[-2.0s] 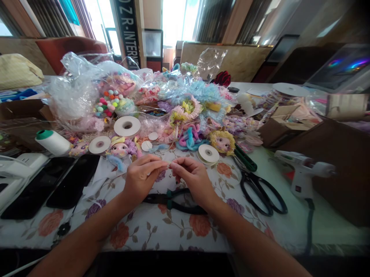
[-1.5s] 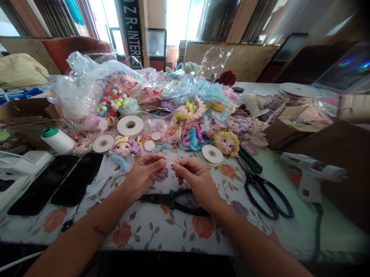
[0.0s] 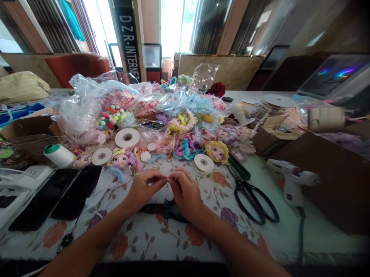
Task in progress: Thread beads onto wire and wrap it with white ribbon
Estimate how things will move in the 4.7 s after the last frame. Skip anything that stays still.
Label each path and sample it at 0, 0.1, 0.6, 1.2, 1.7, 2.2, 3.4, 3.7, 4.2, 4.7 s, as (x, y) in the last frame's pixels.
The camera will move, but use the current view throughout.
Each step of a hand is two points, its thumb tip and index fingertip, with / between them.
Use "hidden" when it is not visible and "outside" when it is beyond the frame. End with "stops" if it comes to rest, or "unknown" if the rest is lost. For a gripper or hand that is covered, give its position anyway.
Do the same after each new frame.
thin cream ribbon strand: (168, 178) (169, 177) (172, 166) (183, 160) (227, 160) (232, 162) (152, 139) (185, 168) (186, 162) (195, 162)
left hand: (168, 180)/(166, 181) (167, 178)/(165, 180) (155, 173)/(150, 175) (150, 165)/(149, 164) (197, 176)/(197, 161) (236, 172)/(229, 180) (118, 149)/(119, 155) (147, 171)/(146, 178) (142, 162)/(142, 162) (134, 156)/(134, 157)
right hand: (171, 179)/(167, 181) (174, 175)/(171, 180) (200, 152)/(199, 157) (228, 144)/(229, 149) (232, 154)/(230, 157) (239, 144)/(236, 147) (184, 131)/(185, 137) (237, 147)/(238, 153) (244, 156)/(244, 162) unknown

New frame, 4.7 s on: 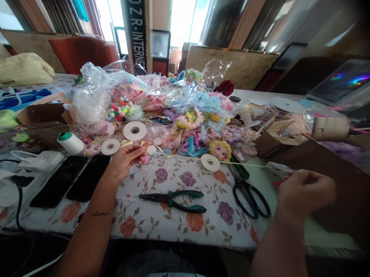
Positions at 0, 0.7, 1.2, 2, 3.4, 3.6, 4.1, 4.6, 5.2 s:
thin cream ribbon strand: (202, 159) (165, 153) (158, 159) (183, 162) (148, 155) (152, 156) (156, 159) (181, 162) (165, 150)
left hand: (145, 149)/(144, 150) (145, 148)/(145, 149) (154, 154)/(154, 156) (148, 149)/(146, 150) (139, 147)/(138, 145) (142, 147)/(141, 146) (152, 153)/(151, 155) (147, 151)/(147, 152) (140, 146)/(139, 146)

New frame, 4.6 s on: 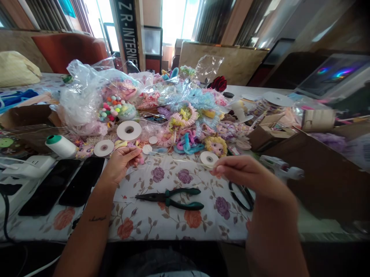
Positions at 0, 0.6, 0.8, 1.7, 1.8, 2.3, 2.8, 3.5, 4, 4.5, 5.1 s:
small white spool of cream ribbon: (209, 159) (209, 159) (209, 163) (210, 171) (211, 171) (208, 158) stops
thin cream ribbon strand: (176, 160) (160, 149) (157, 149) (162, 162) (163, 162) (154, 152) (162, 166) (162, 168) (161, 166) (168, 161) (166, 161)
left hand: (142, 150)/(141, 152) (134, 145)/(133, 146) (138, 149)/(138, 150) (103, 140)/(102, 142) (102, 139)/(102, 141) (82, 141)/(84, 142) (158, 168)/(158, 170) (162, 170)/(159, 165) (165, 171)/(164, 162) (165, 169)/(166, 160) (159, 160)/(161, 161)
right hand: (218, 170)/(217, 178) (233, 141)/(235, 138) (184, 153)/(180, 145) (207, 175)/(211, 172) (210, 180)/(211, 173) (213, 156)/(213, 150) (151, 180)/(152, 143) (169, 160)/(170, 166) (172, 159)/(175, 166) (172, 162)/(174, 168) (173, 161)/(176, 166)

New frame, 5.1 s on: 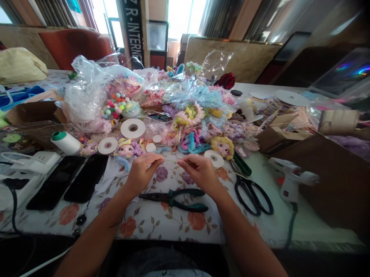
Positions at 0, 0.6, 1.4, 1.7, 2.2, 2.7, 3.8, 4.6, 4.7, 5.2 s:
thin cream ribbon strand: (171, 161) (174, 142) (161, 139) (157, 142) (150, 148) (150, 142) (179, 170) (175, 144) (176, 145) (176, 147)
left hand: (163, 160)/(165, 161) (124, 139)/(121, 142) (87, 144)/(80, 145) (72, 150)/(64, 150) unknown
right hand: (178, 161)/(181, 167) (224, 144)/(223, 149) (225, 140)/(223, 144) (222, 140)/(220, 144) (213, 146)/(213, 150) (226, 132)/(224, 138) (188, 152)/(187, 156) (193, 155)/(191, 159) (193, 156)/(193, 162) (204, 146)/(202, 149)

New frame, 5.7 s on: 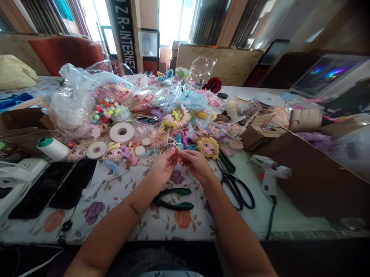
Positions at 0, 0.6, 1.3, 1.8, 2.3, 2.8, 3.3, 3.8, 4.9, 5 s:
thin cream ribbon strand: (173, 145) (180, 145) (172, 148) (148, 137) (155, 127) (152, 128) (150, 130) (153, 149) (176, 159) (176, 160)
left hand: (174, 150)/(176, 150) (184, 150)/(180, 149) (162, 134)/(160, 140) (105, 115)/(101, 117) (128, 86)/(132, 93) (116, 88)/(118, 93) (112, 96)/(115, 100) (117, 123)/(117, 122) (180, 163)/(179, 163) (179, 162)/(175, 166)
right hand: (180, 151)/(178, 155) (182, 150)/(181, 151) (183, 151)/(183, 155) (183, 156)/(183, 161) (178, 164)/(180, 169) (179, 161)/(180, 166) (180, 159)/(180, 165) (178, 161)/(179, 166) (178, 162)/(177, 168) (177, 163)/(176, 168)

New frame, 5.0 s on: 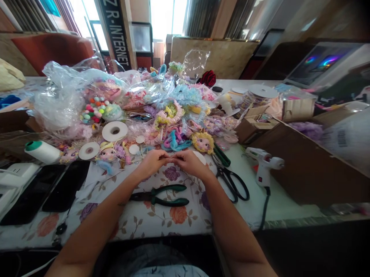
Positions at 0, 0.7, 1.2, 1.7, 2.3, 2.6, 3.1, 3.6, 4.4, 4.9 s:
thin cream ribbon strand: (171, 157) (168, 155) (166, 160) (166, 163) (166, 162) (166, 163) (166, 164) (165, 165) (157, 158) (152, 152)
large black scissors: (228, 178) (228, 178) (228, 178) (225, 177) (197, 196) (189, 194) (188, 192) (189, 193) (198, 187) (226, 177)
left hand: (173, 159)/(170, 163) (159, 157)/(157, 160) (159, 160)/(157, 164) (162, 163)/(159, 165) (163, 162)/(161, 165) (163, 163)/(161, 166) (163, 163)/(161, 167) (163, 164)/(161, 168) (156, 157)/(154, 160) (151, 152)/(150, 153)
right hand: (172, 160)/(171, 165) (181, 148)/(179, 151) (201, 188)/(200, 184) (223, 179)/(232, 181) (201, 192)/(199, 212) (189, 191)/(192, 211) (186, 190)/(192, 212) (187, 191)/(194, 212) (201, 183)/(205, 204) (226, 180)/(233, 183)

